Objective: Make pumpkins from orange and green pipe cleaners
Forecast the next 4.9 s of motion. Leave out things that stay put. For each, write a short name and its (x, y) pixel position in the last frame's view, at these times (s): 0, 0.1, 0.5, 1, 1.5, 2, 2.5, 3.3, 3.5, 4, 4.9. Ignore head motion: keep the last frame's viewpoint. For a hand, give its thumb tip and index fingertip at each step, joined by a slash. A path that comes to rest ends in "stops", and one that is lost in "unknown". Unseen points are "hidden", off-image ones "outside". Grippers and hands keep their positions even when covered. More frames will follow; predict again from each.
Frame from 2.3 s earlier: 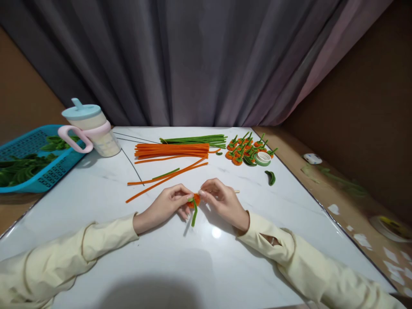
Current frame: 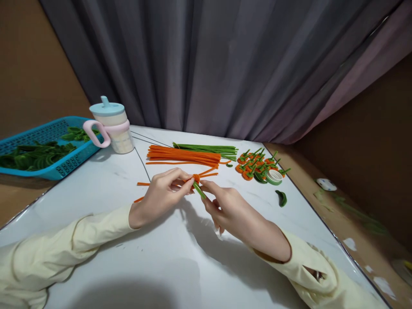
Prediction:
wooden stick: (229, 219) (229, 220) (229, 222) (230, 226) (237, 222) (243, 227) (250, 233) (251, 227) (251, 226) (252, 212) (255, 189)
left hand: (194, 180)/(192, 184) (193, 181)/(191, 187) (193, 181)/(192, 188) (194, 183)/(191, 192) (196, 183)/(191, 189) (200, 179)/(195, 185) (196, 185)/(195, 187) (198, 198)/(201, 189) (198, 195)/(202, 185) (203, 185)/(198, 189) (203, 178)/(203, 187)
right hand: (205, 200)/(194, 192) (204, 200)/(193, 195) (207, 199)/(196, 196) (203, 203)/(201, 206) (204, 203)/(200, 201) (206, 202)/(203, 199) (207, 204)/(202, 202) (206, 200)/(206, 203) (208, 201)/(206, 205) (205, 197)/(208, 199) (218, 189)/(210, 193)

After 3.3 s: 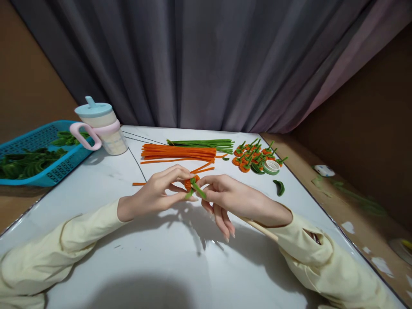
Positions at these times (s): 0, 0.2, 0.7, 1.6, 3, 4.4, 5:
orange pipe cleaner pumpkin with green stem: (192, 184) (191, 182) (190, 184) (190, 184) (196, 206) stops
wooden stick: (245, 219) (245, 218) (246, 203) (248, 181) (249, 227) (251, 235) (257, 236)
left hand: (191, 194)/(193, 185) (191, 191)/(195, 180) (195, 181)/(191, 185) (194, 173)/(196, 182) (199, 203)/(209, 201) (195, 208)/(207, 202) (194, 210)/(207, 204)
right hand: (199, 195)/(199, 199) (201, 197)/(199, 201) (199, 193)/(202, 194) (212, 183)/(204, 188) (221, 217)/(201, 210) (211, 213)/(204, 211) (205, 214)/(204, 211)

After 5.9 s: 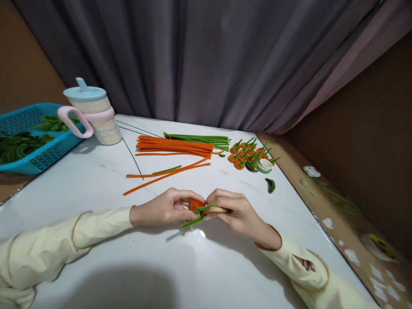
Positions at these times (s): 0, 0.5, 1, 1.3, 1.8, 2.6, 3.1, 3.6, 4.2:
orange pipe cleaner pumpkin with green stem: (198, 207) (199, 204) (198, 209) (200, 211) (200, 208) (202, 212) (200, 202) (202, 206) (208, 186)
wooden stick: (222, 210) (223, 218) (233, 217) (224, 206) (226, 213) (242, 222) (229, 204) (231, 205) (233, 196)
left hand: (198, 217)/(206, 208) (203, 215)/(209, 205) (194, 214)/(209, 202) (195, 216)/(213, 200) (200, 204)/(205, 205) (207, 206)/(209, 209) (196, 207)/(206, 199) (207, 198)/(204, 200) (202, 189)/(199, 196)
right hand: (207, 212)/(204, 218) (211, 211)/(206, 214) (213, 206)/(210, 211) (206, 208)/(207, 217) (211, 209)/(208, 213) (227, 220)/(211, 217) (207, 203)/(208, 210) (216, 206)/(211, 209) (215, 190)/(214, 199)

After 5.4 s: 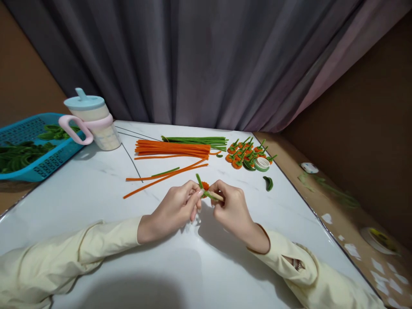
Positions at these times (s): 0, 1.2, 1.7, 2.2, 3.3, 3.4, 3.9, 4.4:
orange pipe cleaner pumpkin with green stem: (204, 189) (200, 186) (187, 196) (186, 199) (186, 194) (186, 195) (184, 195) (188, 201)
wooden stick: (220, 198) (225, 186) (221, 180) (225, 195) hidden hidden hidden hidden
left hand: (203, 192)/(199, 203) (196, 184)/(195, 186) (191, 190)/(197, 194) (192, 188)/(189, 198) (191, 199)/(190, 194) (190, 200)/(189, 195) (188, 200)/(190, 195) (187, 205)/(193, 201)
right hand: (218, 205)/(211, 201) (211, 195)/(208, 200) (215, 184)/(209, 182) (206, 202)/(198, 201) (212, 197)/(200, 200) (211, 198)/(201, 202) (209, 201)/(200, 203) (205, 208)/(198, 211)

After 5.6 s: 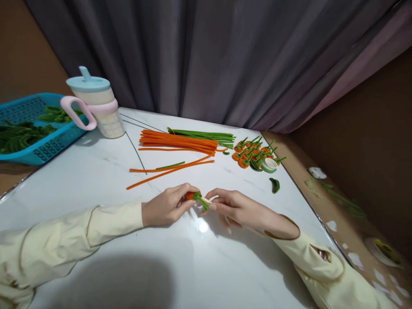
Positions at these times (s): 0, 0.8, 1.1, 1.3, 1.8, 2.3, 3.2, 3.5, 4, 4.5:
orange pipe cleaner pumpkin with green stem: (192, 197) (201, 210) (204, 213) (202, 213) (202, 212) (202, 212) (202, 209) stops
wooden stick: (235, 215) (221, 204) (223, 206) (223, 207) (224, 207) (224, 205) (223, 204) (228, 203) (227, 205) (226, 207)
left hand: (194, 201)/(198, 195) (206, 211)/(201, 208) (207, 214)/(201, 211) (207, 214)/(200, 210) (205, 212)/(200, 209) (203, 212)/(201, 208) (207, 217)/(205, 211) (202, 208)/(206, 206) (198, 216)/(210, 211) (206, 204)/(202, 203)
right hand: (208, 204)/(205, 206) (205, 213)/(210, 213) (206, 211)/(210, 215) (207, 213)/(208, 215) (208, 209)/(206, 214) (206, 212)/(207, 216) (203, 212)/(210, 216) (208, 208)/(213, 207) (208, 213)/(211, 219) (209, 208)/(209, 213)

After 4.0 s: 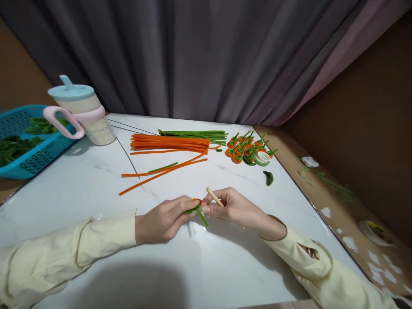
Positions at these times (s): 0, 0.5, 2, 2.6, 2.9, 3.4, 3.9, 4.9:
orange pipe cleaner pumpkin with green stem: (196, 206) (195, 207) (196, 205) (196, 211) (200, 202) (195, 208) (198, 204) (201, 192)
wooden stick: (218, 201) (218, 203) (223, 205) (231, 227) (232, 211) (215, 216) (219, 206) (230, 204)
left hand: (191, 215)/(202, 209) (197, 202)/(194, 202) (188, 218)/(203, 215) (199, 202)/(198, 203) (195, 193)/(200, 193) (195, 201)/(186, 209) (200, 197)/(190, 207) (204, 185)/(201, 185)
right hand: (199, 210)/(204, 216) (202, 206)/(202, 211) (200, 208)/(201, 214) (209, 208)/(203, 216) (209, 204)/(208, 212) (215, 216)/(202, 215) (213, 206)/(206, 210) (206, 193)/(207, 198)

